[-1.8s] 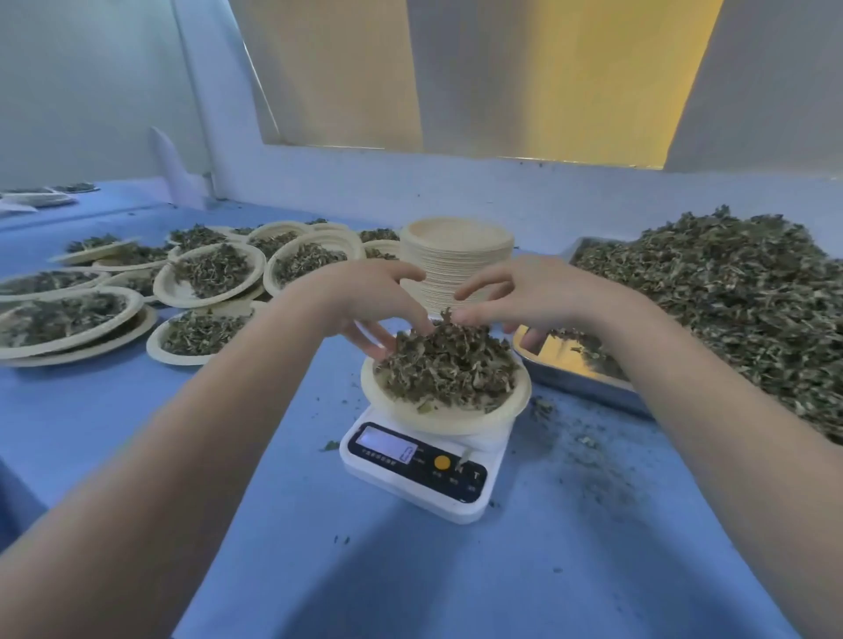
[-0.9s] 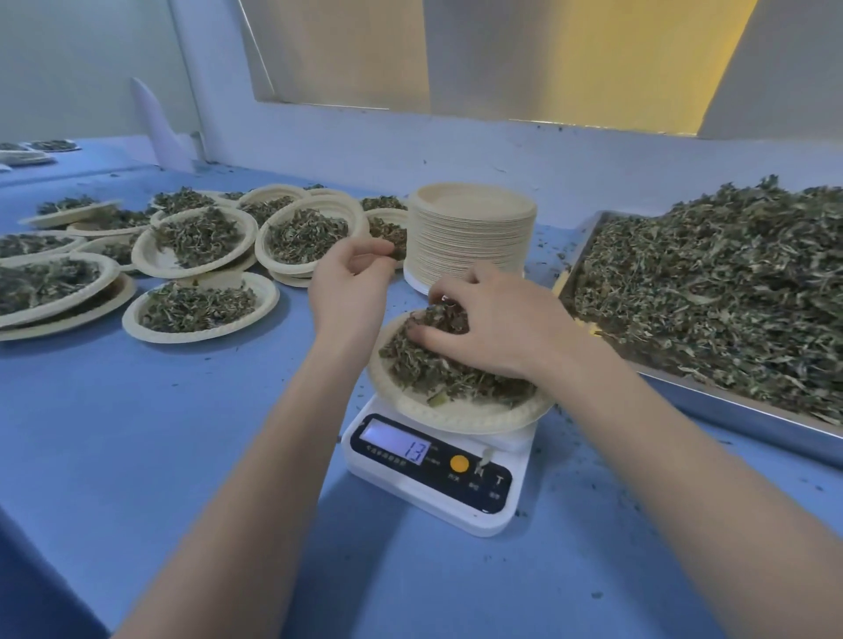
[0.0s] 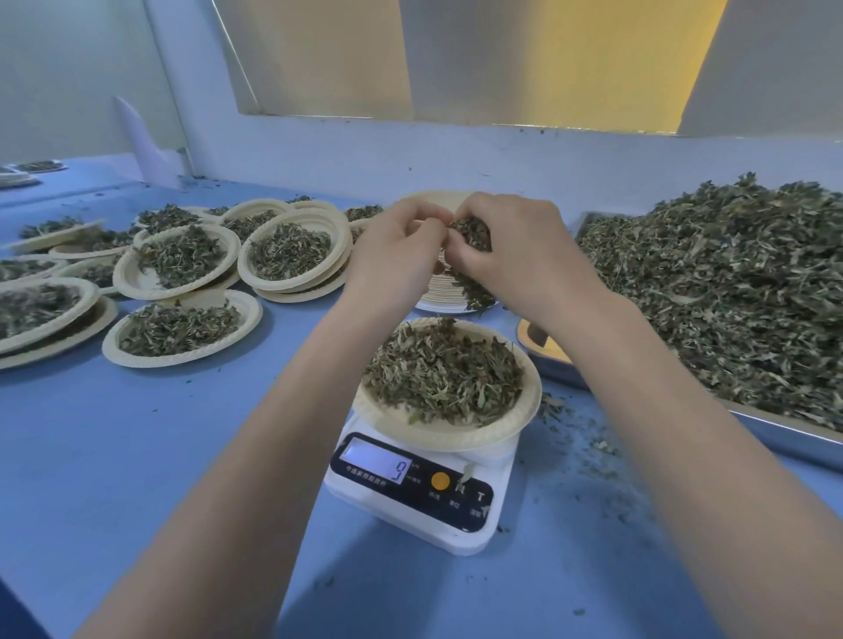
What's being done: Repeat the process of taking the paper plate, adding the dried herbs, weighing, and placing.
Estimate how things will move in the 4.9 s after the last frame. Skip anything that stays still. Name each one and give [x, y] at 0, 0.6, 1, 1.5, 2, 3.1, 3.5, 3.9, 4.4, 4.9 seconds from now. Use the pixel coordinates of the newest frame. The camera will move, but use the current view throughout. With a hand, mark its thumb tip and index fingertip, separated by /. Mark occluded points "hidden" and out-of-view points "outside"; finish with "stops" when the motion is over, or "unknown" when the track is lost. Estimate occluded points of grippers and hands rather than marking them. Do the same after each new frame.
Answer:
paper plate: [448, 382] [448, 382] [448, 382] [448, 382] [448, 382] [448, 382] [446, 380] [381, 323] [150, 247] [170, 298]
clump of dried herbs: [470, 250] [617, 283] hidden hidden hidden hidden hidden hidden hidden hidden
pinch of dried herbs: hidden hidden hidden [423, 354] [439, 276] hidden hidden hidden hidden hidden
left hand: [435, 223]/[458, 217] [589, 248]/[601, 229] [431, 252]/[466, 239] [386, 289]/[419, 279] [373, 264]/[397, 249] [431, 268]/[454, 256] [382, 318]/[372, 306] [313, 279]/[328, 279] [91, 221]/[95, 219] [109, 269]/[113, 264]
right hand: [441, 222]/[448, 215] [583, 275]/[593, 262] [406, 306]/[421, 299] [410, 333]/[418, 328] [424, 248]/[424, 248] [520, 305]/[510, 298] [496, 463]/[483, 307] [426, 394]/[416, 252] [177, 287]/[171, 196] [191, 336]/[183, 244]

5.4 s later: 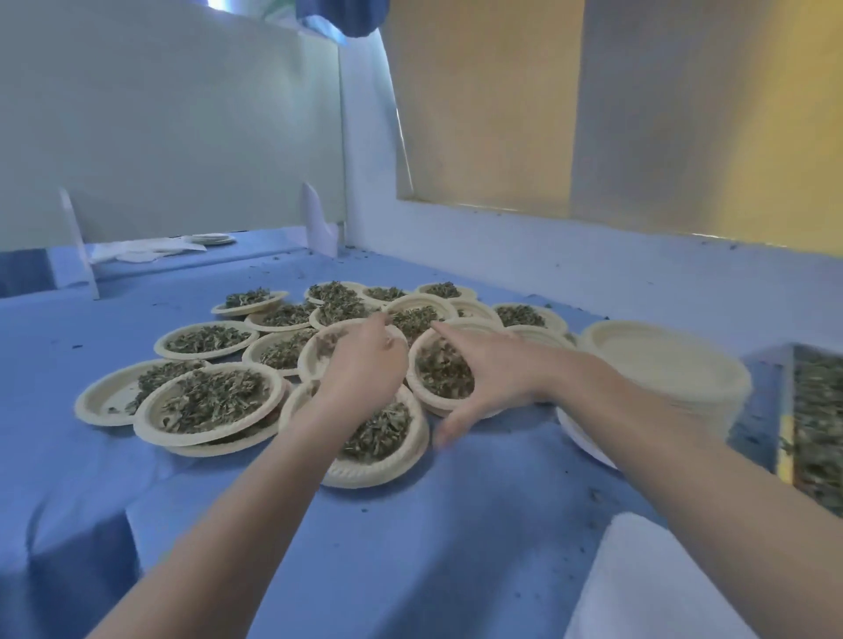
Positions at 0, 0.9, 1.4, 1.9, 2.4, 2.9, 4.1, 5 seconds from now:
paper plate: hidden [656, 360] [705, 333] [698, 559] [688, 604] [697, 611] outside outside
left hand: [392, 332]/[390, 303] [605, 362]/[609, 363] [629, 328]/[660, 327] [612, 555]/[601, 510] [614, 538]/[548, 475] [568, 523]/[561, 508] outside outside
right hand: [428, 444]/[423, 317] [717, 372]/[715, 348] [779, 335]/[768, 287] [822, 602]/[769, 522] [804, 606]/[795, 529] [816, 623]/[801, 530] outside outside

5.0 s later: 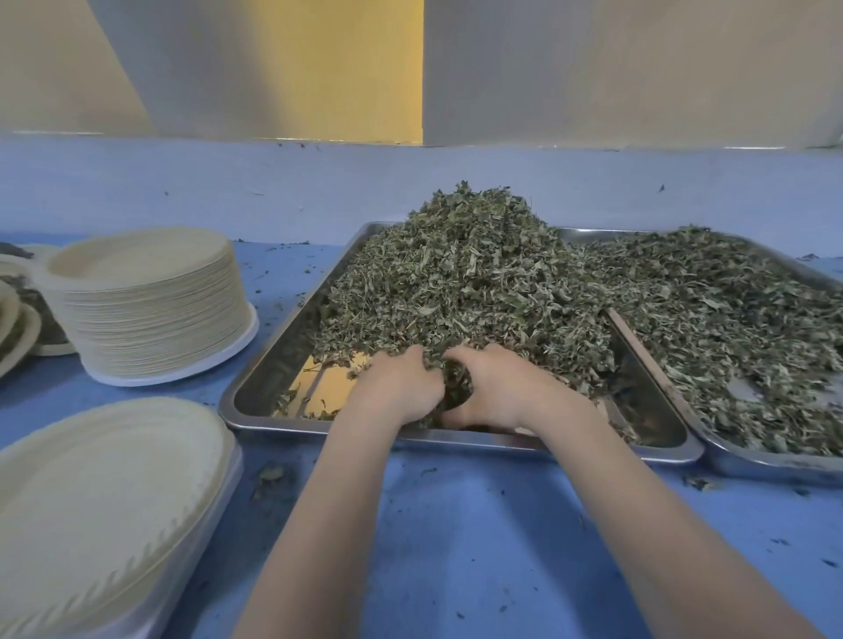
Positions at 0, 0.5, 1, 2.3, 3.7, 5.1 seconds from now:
paper plate: [99, 511] [99, 511] [99, 511] [99, 511] [99, 511] [75, 511]
handful of dried herbs: [450, 382] [450, 312] [118, 399] [32, 515] [32, 515] [73, 497]
left hand: [431, 365]/[417, 352] [429, 302]/[423, 286] [124, 363]/[146, 373] outside outside outside
right hand: [431, 425]/[435, 359] [435, 338]/[425, 301] [110, 423]/[96, 389] [2, 442]/[28, 409] outside outside/[140, 388]

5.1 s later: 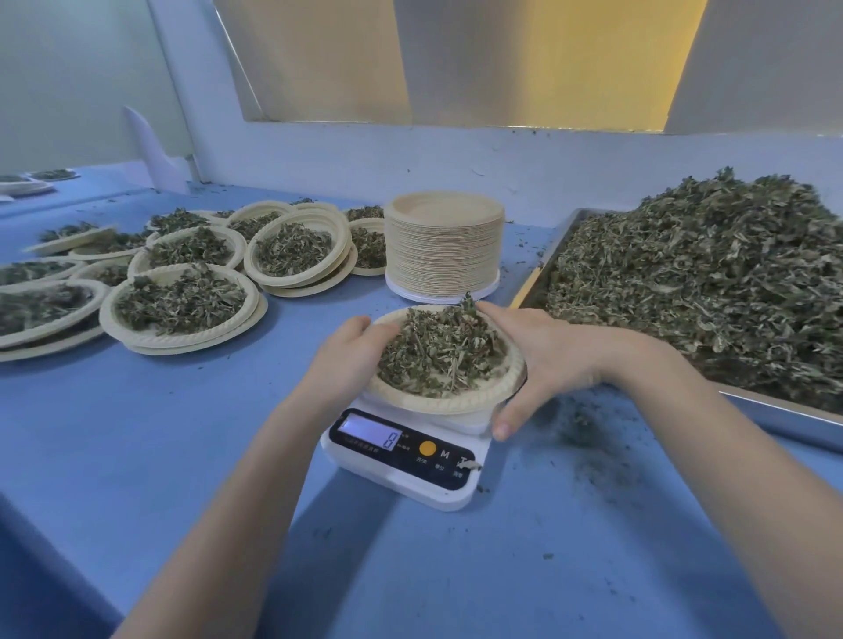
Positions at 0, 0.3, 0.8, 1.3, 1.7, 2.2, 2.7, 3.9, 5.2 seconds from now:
paper plate: [441, 358] [416, 311] [178, 259] [178, 294] stops
paper plate: hidden hidden hidden hidden hidden hidden [443, 215] [436, 255] [438, 270]
handful of dried herbs: [441, 349] [414, 303] [187, 254] [186, 291] [181, 285] stops
left hand: [392, 315]/[377, 311] [349, 266]/[353, 264] [125, 232]/[110, 217] [133, 271]/[145, 290] [147, 226]/[133, 215] [405, 196]/[392, 178] [395, 217]/[402, 221] [367, 254]/[380, 247] [367, 273]/[382, 257]
right hand: [493, 441]/[466, 295] [458, 388]/[440, 244] [219, 319]/[217, 214] [193, 332]/[203, 245] [209, 314]/[211, 215] [412, 207]/[426, 165] [478, 219]/[494, 199] [492, 241]/[496, 188] [501, 267]/[504, 278]

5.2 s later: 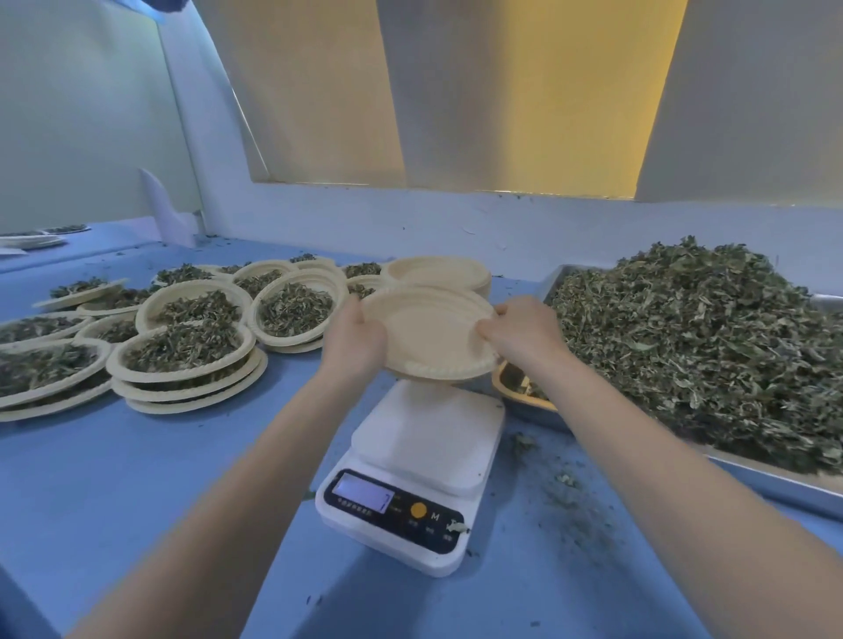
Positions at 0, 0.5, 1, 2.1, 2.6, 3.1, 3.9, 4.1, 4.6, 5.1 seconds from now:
paper plate: [429, 332] [439, 258] [434, 281] [422, 412] stops
handful of dried herbs: hidden hidden hidden hidden hidden hidden [645, 376] [647, 373] [676, 326] [518, 300]
left hand: [363, 336]/[378, 321] [385, 256]/[384, 248] [372, 281]/[377, 270] [366, 373]/[342, 341] [382, 351]/[357, 313] [598, 355]/[583, 331] [598, 377]/[586, 327] [636, 397]/[616, 336] [666, 344]/[648, 300] [514, 322]/[516, 290]
right hand: [487, 328]/[490, 339] [486, 254]/[489, 232] [493, 277]/[488, 246] [461, 376]/[467, 339] [473, 375]/[473, 338] [601, 366]/[612, 333] [661, 411]/[665, 342] [641, 412]/[646, 352] [669, 353]/[660, 304] [518, 331]/[513, 281]

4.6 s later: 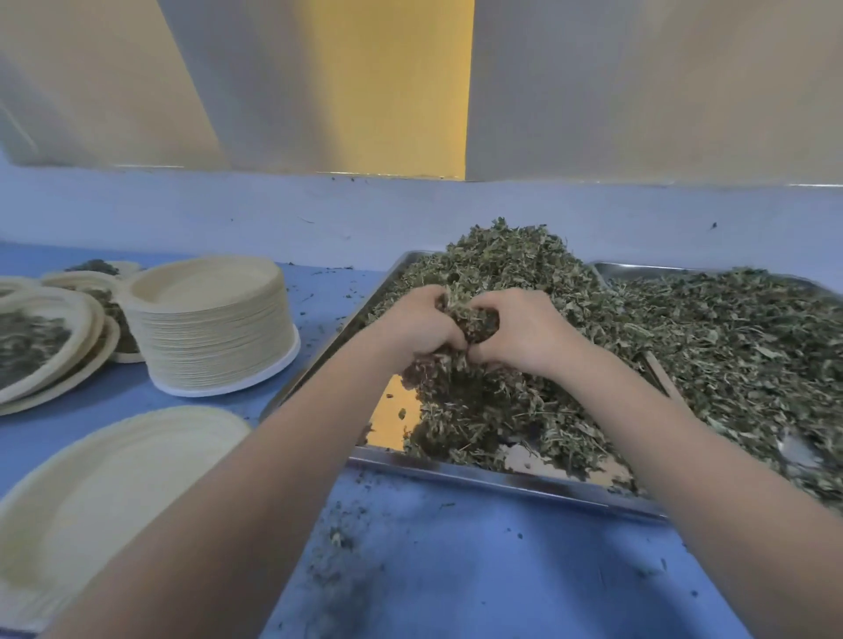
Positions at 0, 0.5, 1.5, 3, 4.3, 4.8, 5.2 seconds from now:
paper plate: [112, 501] [112, 501] [112, 501] [112, 501] [112, 501] [122, 484] outside
handful of dried herbs: [470, 324] [242, 325] [78, 511] [78, 511] [78, 511] [70, 498] outside
left hand: [460, 346]/[449, 294] [236, 357]/[256, 308] [96, 449]/[129, 403] [9, 389]/[32, 360] [75, 414]/[88, 388] [44, 431]/[66, 418] outside
right hand: [465, 354]/[459, 299] [243, 368]/[250, 297] [126, 419]/[122, 405] [66, 375]/[68, 365] [65, 495]/[172, 373] [78, 622]/[175, 375] outside

